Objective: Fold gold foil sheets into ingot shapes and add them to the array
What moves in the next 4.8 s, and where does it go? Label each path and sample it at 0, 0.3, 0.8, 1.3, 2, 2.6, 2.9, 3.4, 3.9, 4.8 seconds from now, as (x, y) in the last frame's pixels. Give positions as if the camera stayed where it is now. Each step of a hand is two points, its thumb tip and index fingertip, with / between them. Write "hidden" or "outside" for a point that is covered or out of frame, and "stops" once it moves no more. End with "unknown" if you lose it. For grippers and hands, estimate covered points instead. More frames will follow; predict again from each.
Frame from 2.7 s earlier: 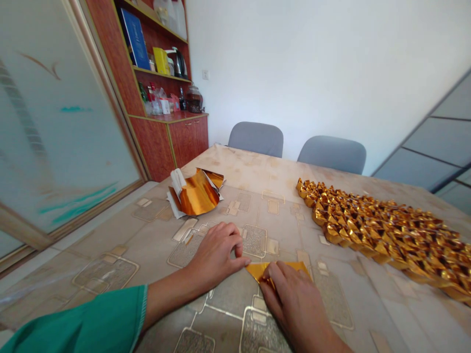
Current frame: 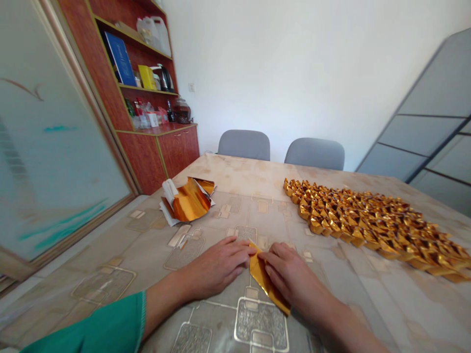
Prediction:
folded gold foil sheet: (265, 278) (266, 284) (275, 283) (258, 264) (250, 267) (243, 270) (243, 271) (244, 271) stops
left hand: (245, 267)/(252, 271) (253, 274)/(255, 272) (280, 340)/(270, 313) (241, 262)/(247, 268) (240, 291)/(236, 292) (231, 281)/(230, 281) (227, 280)/(227, 287) (226, 288)/(224, 290) (227, 285)/(223, 290) (234, 303)/(242, 296)
right hand: (267, 266)/(258, 269) (268, 266)/(259, 271) (279, 263)/(273, 275) (274, 272)/(265, 272) (260, 278)/(264, 275) (253, 274)/(257, 283) (254, 276)/(256, 283) (254, 275)/(256, 285) (254, 275)/(255, 285) (259, 277)/(256, 278)

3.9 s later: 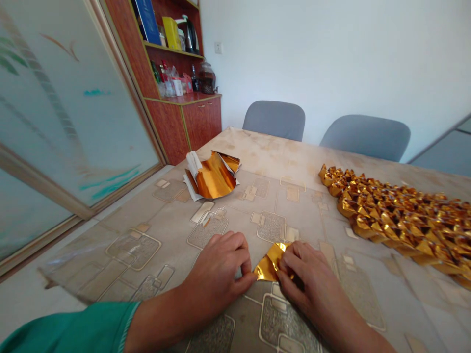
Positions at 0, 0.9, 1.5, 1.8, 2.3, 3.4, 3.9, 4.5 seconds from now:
folded gold foil sheet: (271, 264) (274, 262) (288, 259) (285, 261) (284, 261) (275, 258) (296, 250) (288, 267)
left hand: (251, 273)/(246, 277) (259, 297)/(268, 290) (280, 272)/(278, 267) (280, 272)/(286, 261) (277, 270)/(289, 246) (263, 266)/(268, 249) (273, 249)/(275, 256) (275, 289)/(287, 281)
right hand: (281, 269)/(283, 280) (286, 272)/(284, 274) (292, 270)/(291, 260) (291, 264)/(291, 266) (295, 250)/(292, 252) (294, 245)/(285, 241) (312, 252)/(310, 260) (305, 281)/(290, 284)

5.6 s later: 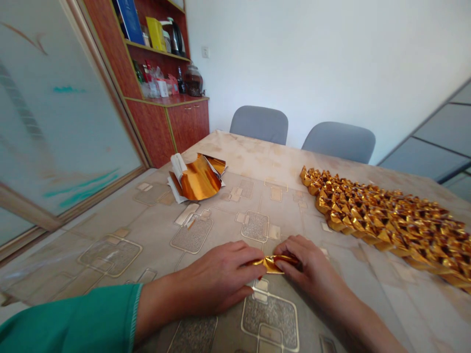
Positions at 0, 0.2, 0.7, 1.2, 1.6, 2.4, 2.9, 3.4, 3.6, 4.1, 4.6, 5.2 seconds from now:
folded gold foil sheet: (270, 264) (271, 264) (269, 266) (268, 265) (268, 265) (275, 256) (273, 234) (282, 239) (280, 237) (285, 237) (278, 245) (269, 247)
left hand: (254, 288)/(270, 275) (257, 287)/(273, 279) (252, 286)/(263, 285) (251, 308)/(272, 283) (264, 263)/(263, 256) (273, 253)/(268, 264) (272, 232)/(265, 241) (279, 237)/(273, 241) (277, 236)/(273, 240) (279, 237)/(274, 241) (283, 244)/(275, 242) (281, 244)/(274, 239)
right hand: (277, 261)/(278, 265) (277, 260)/(278, 263) (277, 261)/(275, 266) (269, 266)/(272, 264) (276, 256)/(274, 263) (281, 251)/(280, 258) (324, 224)/(318, 232) (296, 244)/(286, 249) (290, 248)/(280, 248) (296, 254)/(284, 241) (297, 241)/(291, 249) (276, 257)/(280, 263)

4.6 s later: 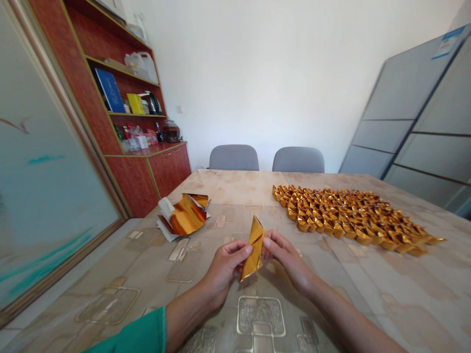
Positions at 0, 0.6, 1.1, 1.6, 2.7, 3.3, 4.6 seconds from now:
folded gold foil sheet: (253, 250) (248, 254) (245, 258) (235, 245) (248, 254) (248, 252) (243, 244)
left hand: (256, 248)/(254, 251) (254, 248)/(252, 248) (252, 243)/(250, 247) (238, 231)/(237, 235) (250, 250)/(249, 239) (249, 249)/(246, 239) (250, 249)/(246, 242)
right hand: (263, 241)/(264, 251) (252, 259)/(259, 265) (249, 255)/(253, 262) (253, 261)/(250, 238) (254, 264)/(242, 261) (260, 260)/(245, 255) (254, 259)/(254, 261)

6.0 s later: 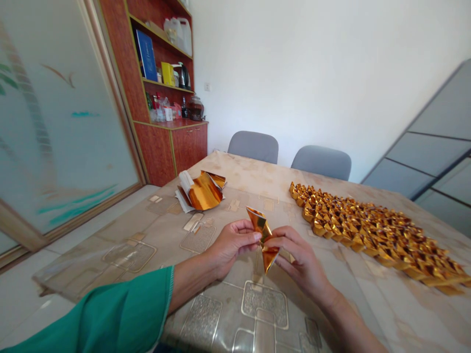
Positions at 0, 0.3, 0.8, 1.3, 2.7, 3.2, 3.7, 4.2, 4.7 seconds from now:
right hand: (271, 251)/(264, 249) (271, 250)/(270, 255) (274, 237)/(274, 247) (270, 244)/(274, 253) (265, 244)/(271, 248) (266, 244)/(271, 253) (268, 242)/(272, 255) (270, 242)/(277, 255) (283, 231)/(278, 251)

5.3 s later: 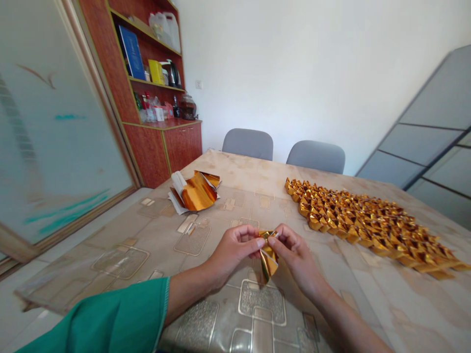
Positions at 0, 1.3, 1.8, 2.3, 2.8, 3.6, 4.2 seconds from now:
folded gold foil sheet: (268, 255) (262, 240) (262, 240) (260, 234) stops
left hand: (269, 242)/(262, 243) (261, 235)/(253, 235) (259, 231)/(252, 233) (260, 233)/(251, 233) (262, 235)/(253, 235) (262, 234)/(250, 234) (263, 236)/(255, 235)
right hand: (269, 237)/(275, 249) (265, 253)/(259, 253) (270, 248)/(264, 250) (265, 247)/(262, 247) (267, 241)/(267, 250) (265, 243)/(264, 247) (269, 237)/(272, 242)

